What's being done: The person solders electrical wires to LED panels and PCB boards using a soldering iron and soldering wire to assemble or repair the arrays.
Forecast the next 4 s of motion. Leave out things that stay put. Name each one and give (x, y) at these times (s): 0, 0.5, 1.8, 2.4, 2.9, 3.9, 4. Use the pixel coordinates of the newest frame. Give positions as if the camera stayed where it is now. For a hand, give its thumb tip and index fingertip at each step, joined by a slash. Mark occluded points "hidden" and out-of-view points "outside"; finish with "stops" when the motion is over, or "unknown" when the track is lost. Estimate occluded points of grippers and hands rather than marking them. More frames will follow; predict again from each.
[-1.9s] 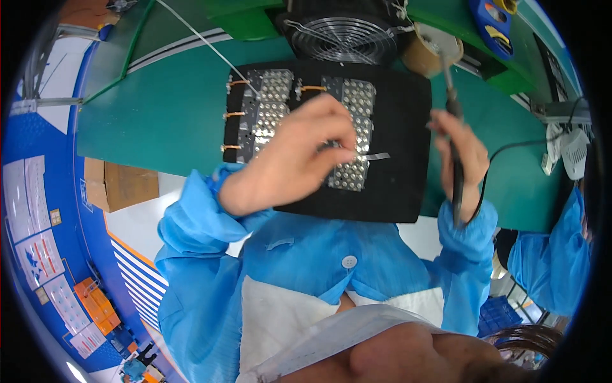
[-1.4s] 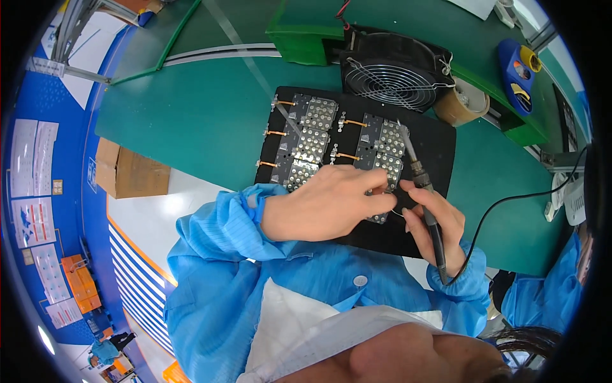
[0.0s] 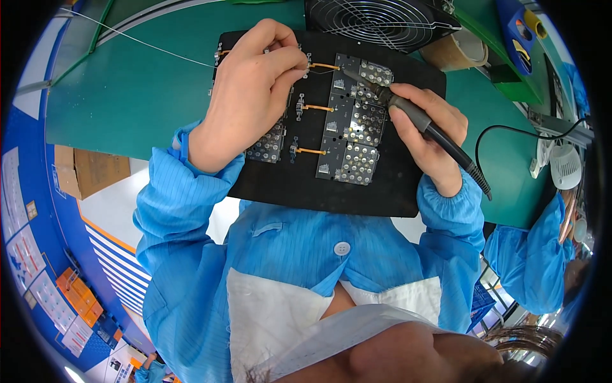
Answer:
black soldering iron: (414, 114) hidden hidden (416, 115) (417, 115) (488, 139) (482, 146)
thin silver solder wire: (191, 60) (203, 51) (223, 41) (224, 43) (221, 45) (185, 83) (186, 85)
left hand: (293, 72)/(296, 65) (307, 65)/(311, 58) (323, 68)/(319, 59) (324, 67)/(320, 58) (322, 67)/(318, 58) (277, 96)/(277, 92) (278, 98)/(279, 94)

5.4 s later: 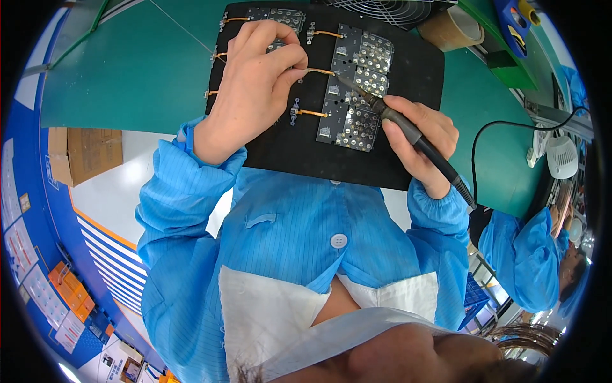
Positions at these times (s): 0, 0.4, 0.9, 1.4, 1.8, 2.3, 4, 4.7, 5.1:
black soldering iron: (406, 128) (405, 128) (405, 127) (407, 125) (411, 124) (413, 123) (416, 123) (484, 95) (413, 132)
thin silver solder wire: (201, 44) (216, 36) (226, 34) (225, 34) (228, 34) (227, 36) hidden (219, 36) (247, 33)
left hand: (294, 70)/(299, 67) (306, 69)/(312, 66) (317, 73)/(315, 62) stops
right hand: (383, 122)/(388, 97) (383, 122)/(387, 99) (384, 122)/(388, 98) (385, 120)/(390, 96) (387, 121)/(393, 95) (389, 120)/(394, 94) (389, 119)/(395, 95) (473, 79)/(485, 65) (382, 143)/(399, 101)

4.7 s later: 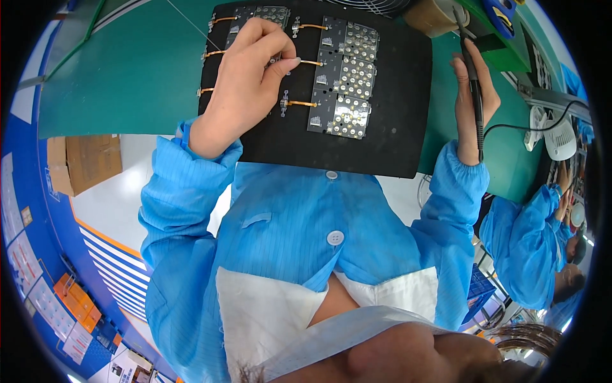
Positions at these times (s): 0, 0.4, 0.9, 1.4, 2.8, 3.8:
black soldering iron: (473, 79) (401, 117) (391, 146) (389, 159) (389, 158) hidden
thin silver solder wire: (206, 37) (230, 32) (205, 75) (184, 92) (208, 88) (221, 72)
left hand: (289, 59)/(286, 55) (334, 131)/(346, 126) (284, 149)/(294, 139) (261, 122)/(260, 117) (286, 111)/(284, 105) (299, 104)/(298, 95)
right hand: (461, 63)/(472, 48) (371, 131)/(384, 87) (364, 153)/(366, 119) (368, 154)/(373, 128) (370, 155)/(371, 132) unknown

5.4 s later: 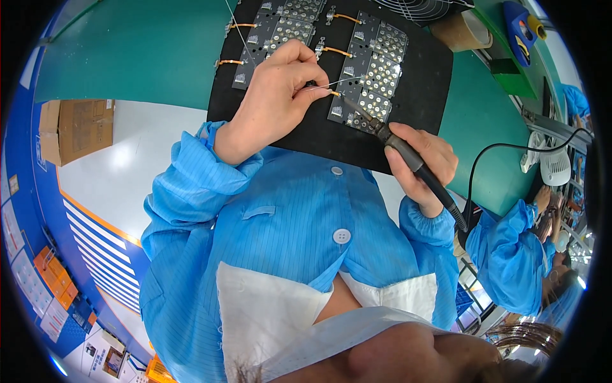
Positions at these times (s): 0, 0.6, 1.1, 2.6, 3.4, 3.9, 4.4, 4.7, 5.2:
black soldering iron: (407, 155) (410, 157) (481, 133) (439, 164) (442, 148) (439, 143) (434, 146) (430, 146) (413, 137)
thin silver solder wire: (246, 46) (246, 48) (178, 31) (178, 104) hidden outside outside outside outside
black tray of LED boards: (334, 78) (334, 78) (334, 78) (318, 79) outside outside outside outside hidden
black tray of LED boards: hidden hidden hidden hidden (336, 76) (336, 83) (335, 86) (330, 88) (331, 82)
left hand: (322, 91)/(322, 82) (321, 93)/(321, 83) (255, 70)/(253, 64) (216, 116)/(240, 91) (72, 31)/(74, 27) outside outside outside (312, 101)/(321, 98)
right hand: (389, 151)/(395, 127) (391, 156)/(397, 133) (471, 117)/(483, 100) (414, 157)/(443, 139) (429, 137)/(445, 120) (429, 136)/(443, 118) (425, 139)/(438, 119) (419, 138)/(434, 120) (380, 139)/(401, 96)

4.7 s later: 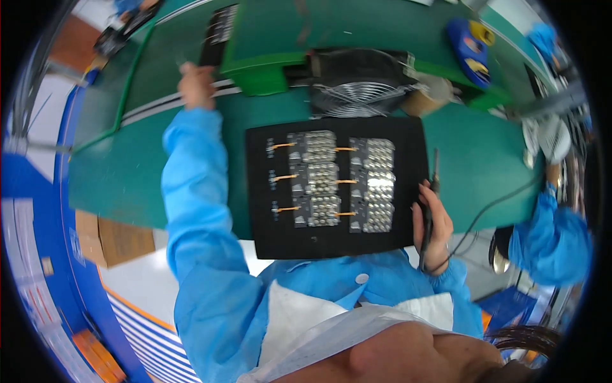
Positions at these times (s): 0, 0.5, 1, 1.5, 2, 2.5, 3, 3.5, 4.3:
black soldering iron: (429, 211) (405, 223) (388, 219) (362, 162) (354, 163) stops
thin silver solder wire: (182, 61) (262, 147) (219, 218) (181, 199) (188, 203) (196, 195) (211, 176) (220, 173) (220, 172)
left hand: (184, 63)/(208, 69) (322, 224)/(329, 217) (328, 232)/(338, 226) (249, 173)/(249, 169) (255, 169)/(255, 165) (263, 163)/(262, 158) (282, 149)/(276, 141) (287, 145)/(284, 138) (287, 145)/(283, 138)
right hand: (420, 206)/(426, 188) (380, 234)/(385, 198) (375, 229)/(365, 205) (336, 173)/(334, 145) (335, 165)/(327, 146) stops

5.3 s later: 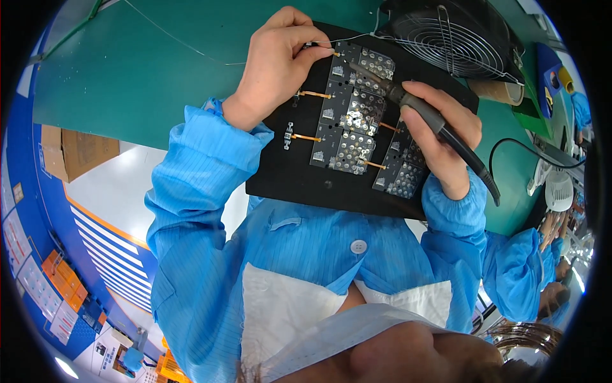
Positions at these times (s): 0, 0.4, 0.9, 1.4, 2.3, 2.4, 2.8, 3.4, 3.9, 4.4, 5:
black soldering iron: (427, 116) (495, 185) (503, 172) (418, 115) (415, 113) (415, 113) (415, 113) (421, 120) (412, 154) stops
thin silver solder wire: (223, 63) (182, 74) (170, 91) (186, 83) (209, 66) (212, 65) (218, 63) (215, 63) (183, 97) (188, 97) (206, 95)
left hand: (326, 50)/(326, 42) (292, 44)/(291, 37) (275, 59)/(276, 53) (292, 59)/(295, 54) (318, 50)/(316, 42) (322, 52)/(319, 43) (320, 50)/(320, 41) (320, 47)/(319, 36) (284, 92)/(283, 86) (295, 94)/(293, 87) (312, 91)/(311, 80)
right hand: (405, 113)/(408, 87) (485, 176)/(499, 159) (495, 150)/(510, 140) (391, 107)/(393, 79) (388, 107)/(392, 78) (389, 106)/(392, 77) (388, 107)/(392, 79) (394, 116)/(400, 87) (387, 150)/(391, 122) (382, 150)/(383, 122) (383, 146)/(385, 117)

